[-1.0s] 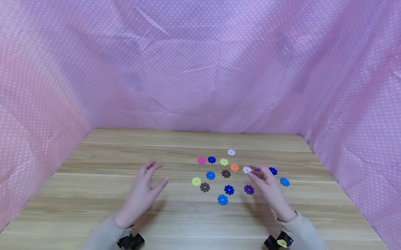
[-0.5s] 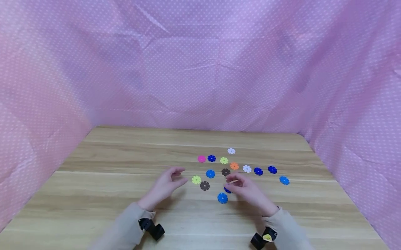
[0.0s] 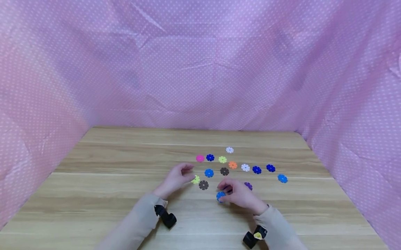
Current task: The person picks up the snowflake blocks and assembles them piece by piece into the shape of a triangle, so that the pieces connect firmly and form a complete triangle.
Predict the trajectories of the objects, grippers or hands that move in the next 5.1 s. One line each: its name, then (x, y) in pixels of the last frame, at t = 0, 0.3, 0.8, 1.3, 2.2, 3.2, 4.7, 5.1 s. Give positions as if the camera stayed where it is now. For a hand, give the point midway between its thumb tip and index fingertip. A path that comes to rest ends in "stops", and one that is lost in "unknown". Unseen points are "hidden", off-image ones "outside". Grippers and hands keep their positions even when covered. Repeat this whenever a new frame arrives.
yellow-green snowflake block: (196, 180) (196, 180) (195, 179) (194, 180) (196, 175) (209, 177) (207, 183) (209, 184)
light blue snowflake block: (221, 197) (221, 196) (221, 197) (218, 198) (219, 199) (220, 177) (216, 183) (218, 184)
left hand: (193, 173) (195, 175) (195, 182) (194, 183) (194, 175) (206, 178) (207, 188) (209, 189)
right hand: (216, 197) (216, 200) (216, 200) (215, 203) (215, 204) (218, 176) (213, 181) (214, 183)

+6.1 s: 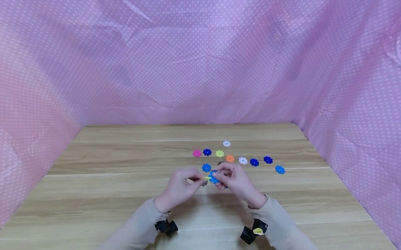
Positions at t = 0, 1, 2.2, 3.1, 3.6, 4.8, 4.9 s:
yellow-green snowflake block: (206, 178) (209, 178) (192, 170) (194, 172) (196, 174) (203, 176) (203, 176)
light blue snowflake block: (215, 177) (215, 176) (200, 171) (202, 173) (204, 175) (211, 177) (211, 177)
dark blue snowflake block: hidden hidden (224, 183) (223, 177) stops
left hand: (205, 183) (208, 181) (190, 172) (192, 173) (194, 174) (201, 177) (202, 178)
right hand: (211, 176) (214, 175) (221, 181) (219, 181) (219, 177) stops

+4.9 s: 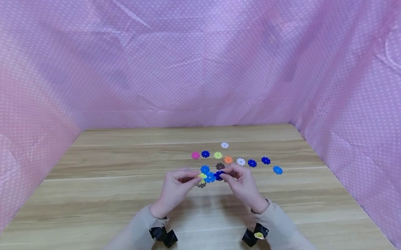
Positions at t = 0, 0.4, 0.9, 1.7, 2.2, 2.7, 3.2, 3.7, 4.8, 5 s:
yellow-green snowflake block: (201, 176) (201, 177) (198, 174) (195, 172) (191, 172) stops
light blue snowflake block: (209, 177) (209, 178) (207, 176) (203, 175) (199, 173) stops
dark blue snowflake block: (219, 176) (217, 177) (215, 175) (211, 175) (207, 174) stops
purple snowflake block: hidden hidden hidden hidden (243, 180) (243, 181) (242, 179) (242, 179) (221, 174) (220, 174)
right hand: (219, 176) (217, 177) (214, 176) (211, 175) (236, 169) (241, 177) (240, 183) (239, 184) (219, 174) (218, 174)

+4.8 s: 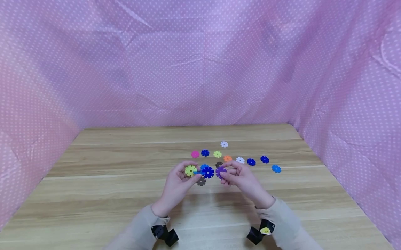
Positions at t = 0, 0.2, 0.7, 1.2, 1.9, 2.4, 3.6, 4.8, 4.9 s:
yellow-green snowflake block: (190, 171) (191, 171) (191, 171) (191, 174) (193, 175) (193, 177) (186, 163) (174, 161) (174, 161)
light blue snowflake block: (199, 172) (199, 172) (199, 173) (200, 176) (200, 179) (200, 181) (194, 166) (182, 165) (181, 165)
dark blue snowflake block: (208, 172) (208, 172) (208, 173) (208, 174) (209, 176) (209, 178) (203, 170) (190, 169) (189, 169)
purple snowflake block: (221, 172) (220, 172) (219, 172) (218, 173) (218, 174) (218, 177) (209, 176) (198, 174) (197, 174)
left hand: (198, 171) (198, 171) (199, 172) (201, 176) (202, 178) (202, 182) (193, 165) (181, 165) (180, 165)
right hand: (219, 173) (218, 172) (217, 171) (215, 173) (216, 174) (215, 176) (209, 175) (197, 182) (196, 184)

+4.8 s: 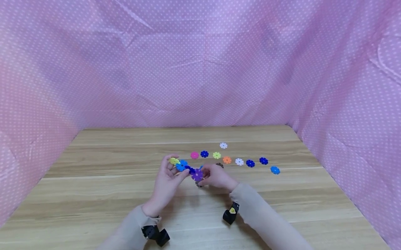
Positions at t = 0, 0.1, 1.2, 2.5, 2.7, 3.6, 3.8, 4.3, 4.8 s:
yellow-green snowflake block: (174, 161) (173, 161) (175, 164) (180, 165) (180, 165) (183, 169) stops
light blue snowflake block: (182, 165) (181, 165) (183, 167) (188, 168) (188, 168) (191, 170) stops
dark blue snowflake block: (190, 169) (189, 170) (191, 170) (196, 170) (196, 170) (200, 171) stops
purple snowflake block: (197, 175) (197, 174) (198, 174) (205, 173) (205, 173) (209, 172) stops
brown snowflake block: (199, 184) (198, 184) (206, 181) (215, 176) (215, 174) (218, 171) stops
left hand: (181, 165) (180, 166) (182, 169) (185, 169) (186, 169) (191, 172) stops
right hand: (197, 182) (196, 184) (204, 185) (210, 179) (212, 175) (217, 171) stops

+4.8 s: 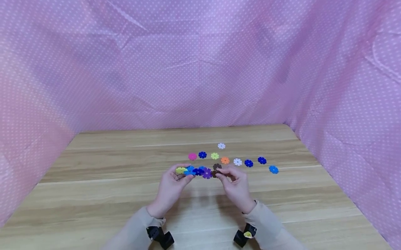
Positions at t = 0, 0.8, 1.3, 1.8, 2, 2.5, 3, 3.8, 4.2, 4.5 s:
yellow-green snowflake block: (181, 170) (181, 169) (181, 170) (182, 169) (182, 168) (196, 144) (199, 142) (193, 148) (188, 150) (183, 153)
light blue snowflake block: (190, 172) (190, 169) (190, 171) (190, 171) (190, 169) (200, 151) (200, 149) (194, 154) (190, 156) (184, 158)
dark blue snowflake block: (198, 172) (199, 170) (198, 172) (199, 171) (199, 170) (203, 158) (202, 157) (196, 163) (191, 164) (187, 164)
purple snowflake block: (207, 174) (208, 170) (207, 173) (208, 172) (208, 173) (206, 166) (203, 166) (198, 172) (194, 172) (189, 172)
brown snowflake block: (216, 174) (216, 169) (216, 173) (216, 172) (215, 173) (210, 173) (205, 172) (200, 178) (196, 178) (192, 177)
left hand: (190, 173) (190, 170) (190, 173) (191, 172) (190, 169) (190, 162) (198, 167) (193, 170) (189, 171) (184, 172)
right hand: (214, 175) (217, 171) (214, 174) (215, 174) (213, 175) (211, 176) (206, 176) (234, 166) (273, 164) (280, 167)

